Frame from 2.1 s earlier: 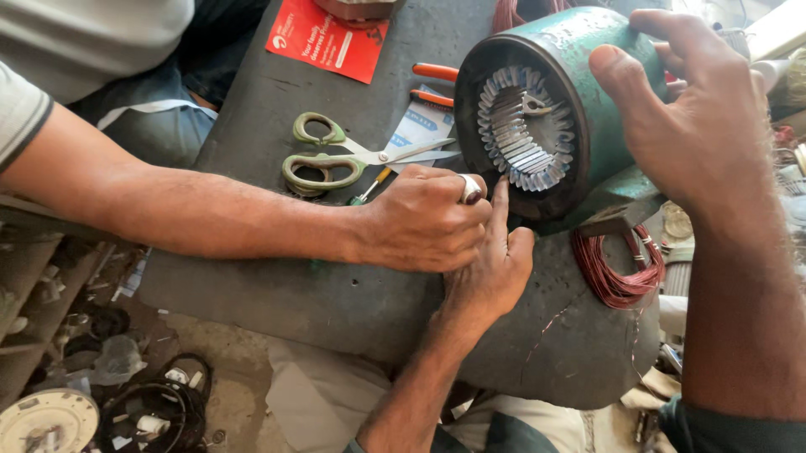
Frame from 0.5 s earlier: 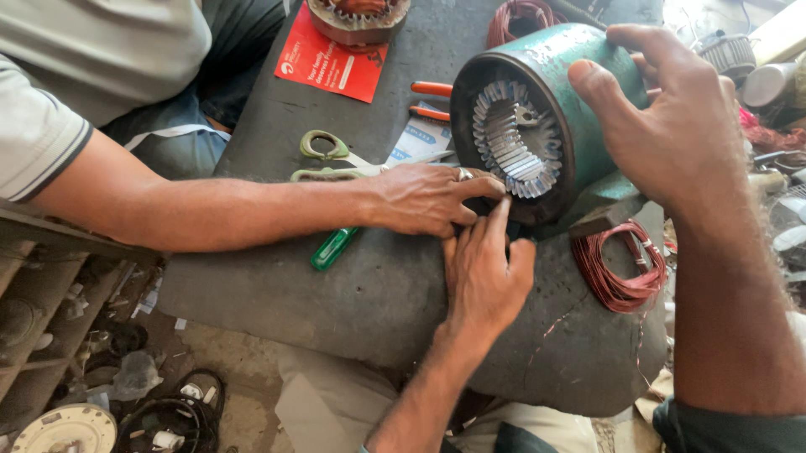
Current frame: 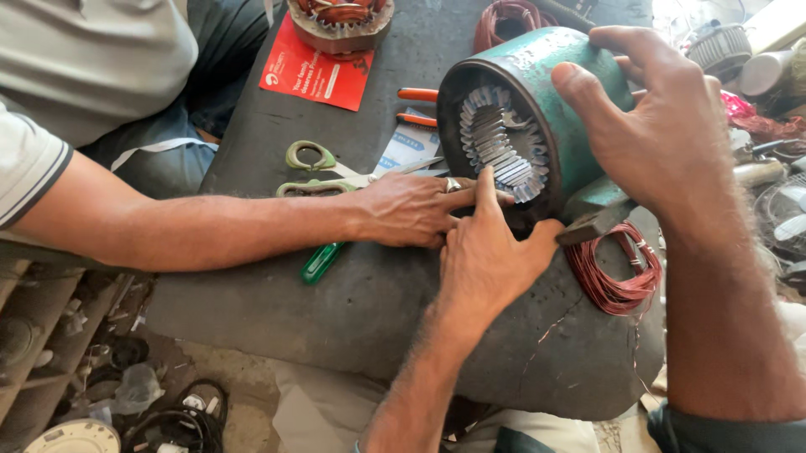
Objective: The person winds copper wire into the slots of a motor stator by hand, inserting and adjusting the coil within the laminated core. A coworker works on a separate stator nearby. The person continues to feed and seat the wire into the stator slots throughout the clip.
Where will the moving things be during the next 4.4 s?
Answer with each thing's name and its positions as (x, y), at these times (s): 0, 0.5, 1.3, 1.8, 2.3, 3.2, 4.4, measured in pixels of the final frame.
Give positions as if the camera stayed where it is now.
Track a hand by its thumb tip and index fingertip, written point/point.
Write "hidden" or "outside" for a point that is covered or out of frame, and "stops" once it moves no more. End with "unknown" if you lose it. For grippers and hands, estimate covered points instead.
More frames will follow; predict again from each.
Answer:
green motor stator housing: (539, 131) (537, 145) (525, 135) (532, 146) (536, 148) (540, 147) (553, 135)
left hand: (551, 229)/(481, 169) (506, 230)/(494, 180) (455, 330)/(451, 325) (463, 335)/(459, 330) (468, 334)/(463, 331) (515, 258)/(478, 188) (517, 241)/(476, 186)
right hand: (565, 77)/(605, 31) (556, 93)/(596, 46) (556, 83)/(596, 36) (564, 91)/(604, 40) (559, 90)/(598, 42) (565, 86)/(606, 36) (578, 75)/(613, 33)

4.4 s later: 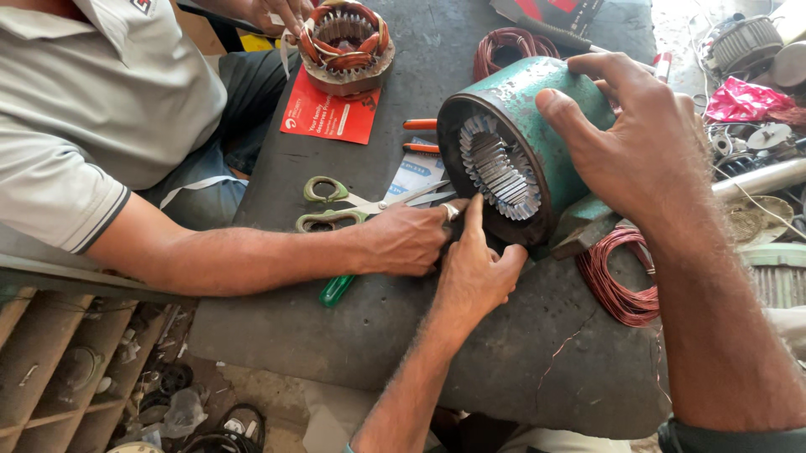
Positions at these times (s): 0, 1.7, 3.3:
green motor stator housing: (531, 154) (528, 171) hidden
left hand: (515, 252)/(476, 201) (386, 339)/(411, 309) unknown
right hand: (543, 101)/(576, 58) (533, 117)/(581, 90) unknown

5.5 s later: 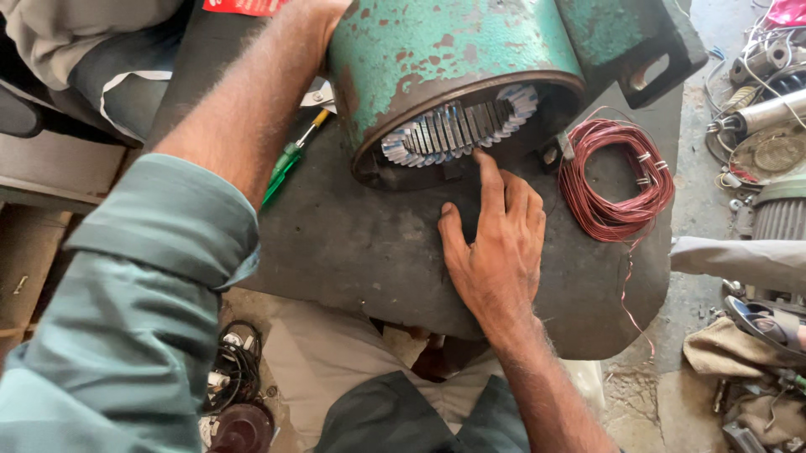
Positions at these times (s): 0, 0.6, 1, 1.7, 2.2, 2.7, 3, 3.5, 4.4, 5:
green motor stator housing: (460, 69) (452, 70) (447, 55) (424, 67) stops
small copper wire coil: hidden hidden hidden (597, 180) (582, 234) (508, 245) (519, 246) (513, 248) (520, 237) (516, 238)
left hand: outside outside (419, 118)/(308, 35) (379, 226)/(320, 173) (508, 300)/(521, 272) (491, 247)/(507, 250) (509, 215)/(509, 229) (494, 232)/(492, 240) (499, 206)/(518, 261) (494, 186)/(499, 231)
right hand: (452, 210)/(484, 153) (478, 221)/(491, 193) (687, 183)/(695, 142) (634, 164)/(648, 149) (582, 265)/(633, 234) (529, 273)/(544, 231) (530, 237)/(526, 210) (571, 222)/(542, 207) (543, 231)/(533, 216) (540, 220)/(543, 206)

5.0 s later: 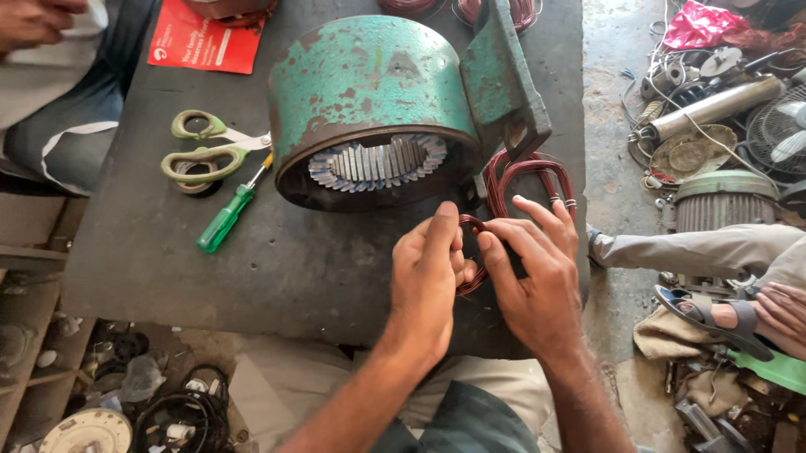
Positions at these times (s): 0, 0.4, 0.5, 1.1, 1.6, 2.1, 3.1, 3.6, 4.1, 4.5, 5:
small copper wire coil: (466, 254) (451, 264) (451, 265) (484, 312) (443, 267) (442, 272) (445, 266) (453, 263) (452, 262) (442, 264) (435, 265)
large copper wire coil bundle: (530, 191) (530, 191) (530, 191) (531, 238) (542, 230) stops
left hand: (443, 209)/(451, 249) (416, 222)/(435, 258) (418, 225)/(435, 263) (452, 262)/(473, 301) (412, 219)/(427, 249) (429, 291)/(436, 241) (414, 307)/(405, 263) (429, 296)/(407, 259) (425, 295)/(413, 261) (426, 301)/(408, 265) (429, 301)/(420, 267)
right hand: (484, 236)/(487, 223) (478, 267)/(487, 234) (481, 272)/(490, 233) (522, 279)/(539, 265) (436, 315)/(460, 274) (447, 322)/(461, 286) (448, 313)/(484, 281) (465, 296)/(497, 275) (445, 295)/(464, 218) (421, 286)/(448, 225) (420, 262)/(452, 245)

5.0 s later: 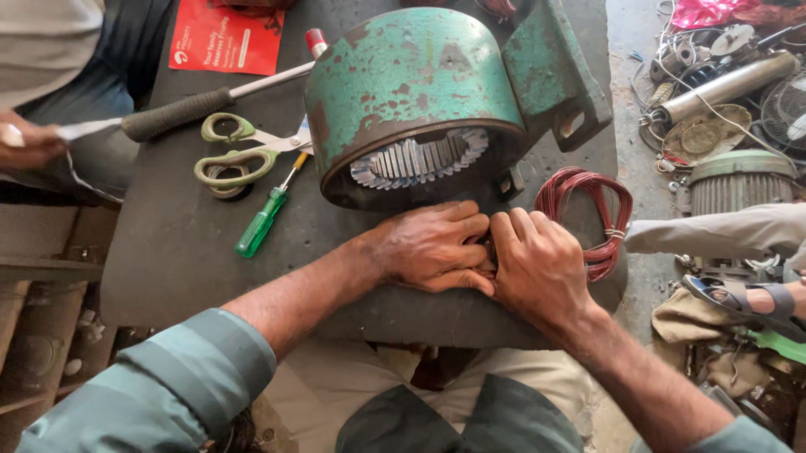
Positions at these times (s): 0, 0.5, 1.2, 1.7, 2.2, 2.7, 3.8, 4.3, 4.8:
green motor stator housing: (416, 108) (416, 108) (416, 108) (416, 108) (416, 108) (427, 105) (464, 147) stops
small copper wire coil: (486, 258) (486, 255) (508, 260) (510, 259) (514, 249) (512, 237) (539, 213) (540, 232) (528, 237)
left hand: (483, 295)/(470, 261) (480, 290)/(471, 263) (482, 291)/(457, 264) (481, 298)/(461, 268) (480, 270)/(472, 243) (357, 160)/(326, 72) (479, 277)/(470, 254) (514, 221)/(523, 233) (502, 210)/(515, 237)
right hand: (470, 256)/(502, 237) (475, 254)/(503, 240) (508, 289)/(525, 274) (515, 291)/(520, 276) (512, 283)/(522, 268) (498, 264)/(507, 248) (535, 249)/(545, 231) (555, 248)/(545, 244) (519, 276)/(528, 260)

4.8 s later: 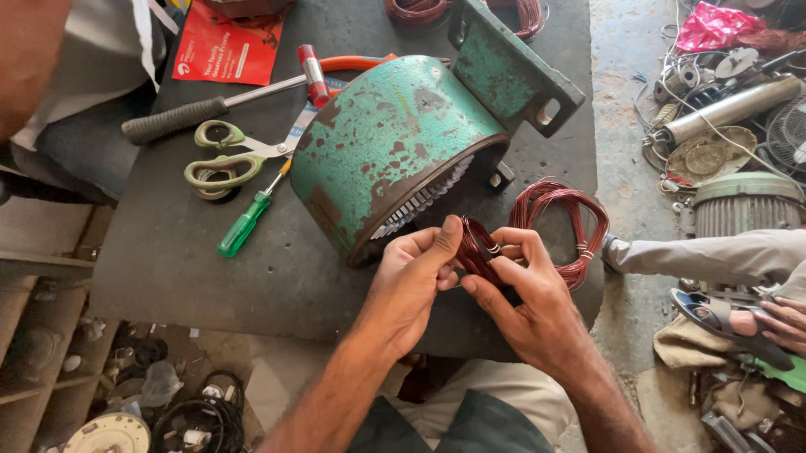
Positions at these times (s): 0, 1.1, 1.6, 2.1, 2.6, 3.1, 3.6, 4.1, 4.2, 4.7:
green motor stator housing: (401, 156) (401, 156) (401, 156) (401, 156) (401, 156) (408, 164) stops
small copper wire coil: (479, 252) (490, 272) (487, 273) (487, 271) (475, 221) (474, 199) (482, 206) (480, 207) (480, 207) (474, 199)
left hand: (450, 224)/(466, 251) (458, 236)/(477, 252) (456, 250)/(479, 278) (446, 245)/(473, 264) (296, 107)/(313, 114) (394, 96)/(410, 103) (377, 87)/(396, 87) (369, 105)/(386, 95) (366, 106)/(383, 94) (353, 91)/(397, 75)
right hand: (470, 290)/(481, 275) (470, 307)/(482, 297) (474, 308)/(482, 286) (470, 304)/(482, 280) (454, 239)/(470, 225) (440, 223)/(450, 199) (448, 227)/(457, 202) (445, 221)/(454, 201) (450, 223)/(451, 200) (466, 223)/(435, 193)

